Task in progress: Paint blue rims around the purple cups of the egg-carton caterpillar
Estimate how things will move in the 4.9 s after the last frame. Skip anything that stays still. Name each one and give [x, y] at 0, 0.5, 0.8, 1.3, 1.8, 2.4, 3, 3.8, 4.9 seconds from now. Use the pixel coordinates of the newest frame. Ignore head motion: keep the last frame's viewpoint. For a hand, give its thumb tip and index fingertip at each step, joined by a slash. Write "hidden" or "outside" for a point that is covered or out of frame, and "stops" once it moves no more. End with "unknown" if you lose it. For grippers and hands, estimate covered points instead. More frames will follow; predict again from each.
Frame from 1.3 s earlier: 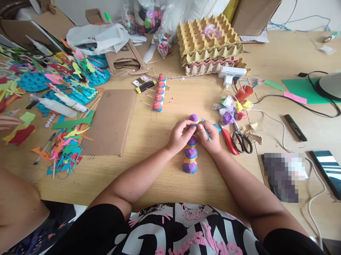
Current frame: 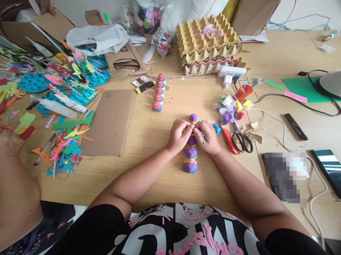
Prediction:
thin blue sculpting tool: [202, 135] [209, 134] [208, 135] [207, 132] [207, 133] [207, 135] [209, 137] [208, 135] [206, 137]
left hand: [194, 124]/[190, 131] [196, 127]/[194, 129] [196, 127]/[193, 133] [194, 126]/[191, 136] [196, 127]/[194, 127] [196, 127]/[194, 129] [196, 128]/[196, 131] [191, 123]/[192, 130] [195, 129]/[194, 125]
right hand: [193, 129]/[194, 132] [197, 125]/[199, 135] [197, 127]/[198, 134] [197, 126]/[196, 129] [197, 126]/[197, 133] [194, 128]/[198, 133] [200, 127]/[200, 134] [198, 126]/[198, 134] [195, 129]/[196, 136]

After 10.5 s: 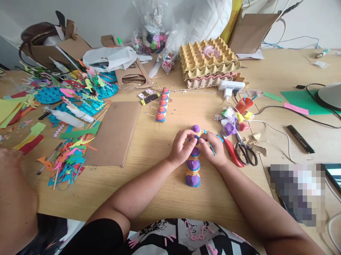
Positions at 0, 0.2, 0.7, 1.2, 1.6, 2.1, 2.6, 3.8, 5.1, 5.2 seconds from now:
left hand: [196, 139]/[196, 137] [198, 140]/[198, 138] [197, 139]/[196, 141] [195, 137]/[195, 143] [201, 140]/[200, 138] [192, 132]/[190, 137] [192, 133]/[192, 142] [199, 139]/[198, 133] [193, 133]/[197, 134] [187, 130]/[195, 131]
right hand: [199, 139]/[200, 144] [199, 139]/[200, 145] [198, 141]/[199, 145] [196, 142]/[197, 144] [200, 138]/[199, 145] [200, 137]/[198, 133] [197, 138]/[196, 139] [200, 136]/[200, 142] [200, 135]/[201, 142] [203, 134]/[202, 141]

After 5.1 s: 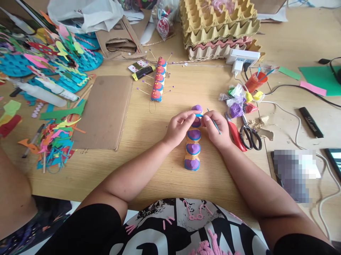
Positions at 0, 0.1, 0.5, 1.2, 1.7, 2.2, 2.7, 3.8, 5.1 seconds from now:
thin blue sculpting tool: [215, 123] [217, 122] [216, 126] [215, 124] [213, 127] [216, 124] [223, 121] [220, 122] [217, 125]
small strip of blue clay: [199, 115] [202, 113] [200, 116] [201, 112] [199, 116] [204, 118] [212, 113] [208, 115] [200, 117]
left hand: [195, 113]/[199, 115] [189, 109]/[197, 112] [197, 116]/[196, 114] [191, 110]/[199, 111] [181, 107]/[198, 113] [191, 117]/[204, 113] [175, 94]/[193, 108] [184, 104]/[184, 111] [198, 117]/[200, 116]
right hand: [204, 116]/[204, 124] [207, 113]/[205, 123] [205, 115]/[203, 127] [203, 116]/[203, 121] [199, 118]/[201, 122] [206, 114]/[208, 123] [216, 109]/[213, 119] [212, 111]/[209, 120] [205, 117]/[201, 120]

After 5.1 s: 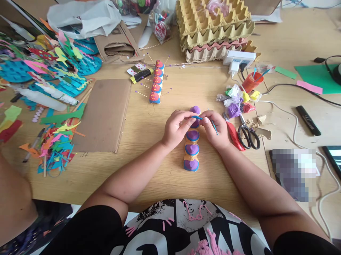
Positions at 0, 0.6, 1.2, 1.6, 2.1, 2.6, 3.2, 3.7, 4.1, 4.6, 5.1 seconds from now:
small strip of blue clay: [197, 118] [205, 116] [199, 121] [197, 120] [202, 122] [203, 115] [200, 122] [195, 120] stops
left hand: [196, 118]/[198, 116] [187, 110]/[193, 116] [199, 122]/[199, 120] [194, 117]/[193, 124] [172, 107]/[180, 114] [186, 111]/[186, 112] [197, 120]/[196, 122] [199, 121]/[197, 118] [200, 123]/[198, 116] [198, 120]/[198, 118] [198, 122]/[199, 119]
right hand: [202, 118]/[199, 120] [202, 117]/[202, 120] [205, 118]/[202, 129] [192, 125]/[192, 118] [206, 115]/[207, 126] [205, 114]/[202, 119] [204, 117]/[199, 125] [201, 118]/[200, 126] [201, 118]/[201, 123] [203, 118]/[200, 124] [199, 120]/[199, 124]

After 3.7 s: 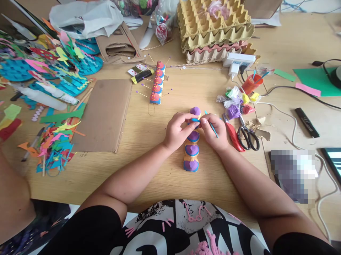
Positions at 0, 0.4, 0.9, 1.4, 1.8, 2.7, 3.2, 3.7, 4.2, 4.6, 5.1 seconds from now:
left hand: [200, 122]/[197, 118] [200, 124]/[199, 117] [198, 121]/[198, 119] [198, 122]/[199, 120] [198, 122]/[198, 119] [196, 119]/[195, 122] [198, 121]/[198, 119] [198, 122]/[195, 118] [198, 120]/[198, 119] [197, 120]/[196, 121] [188, 114]/[192, 121]
right hand: [201, 119]/[200, 126] [202, 119]/[201, 124] [204, 119]/[200, 124] [200, 121]/[200, 125] [199, 122]/[198, 117] [198, 121]/[198, 120] [200, 120]/[199, 123] [200, 120]/[200, 123] [200, 119]/[199, 122] [202, 117]/[199, 125] [199, 119]/[199, 122]

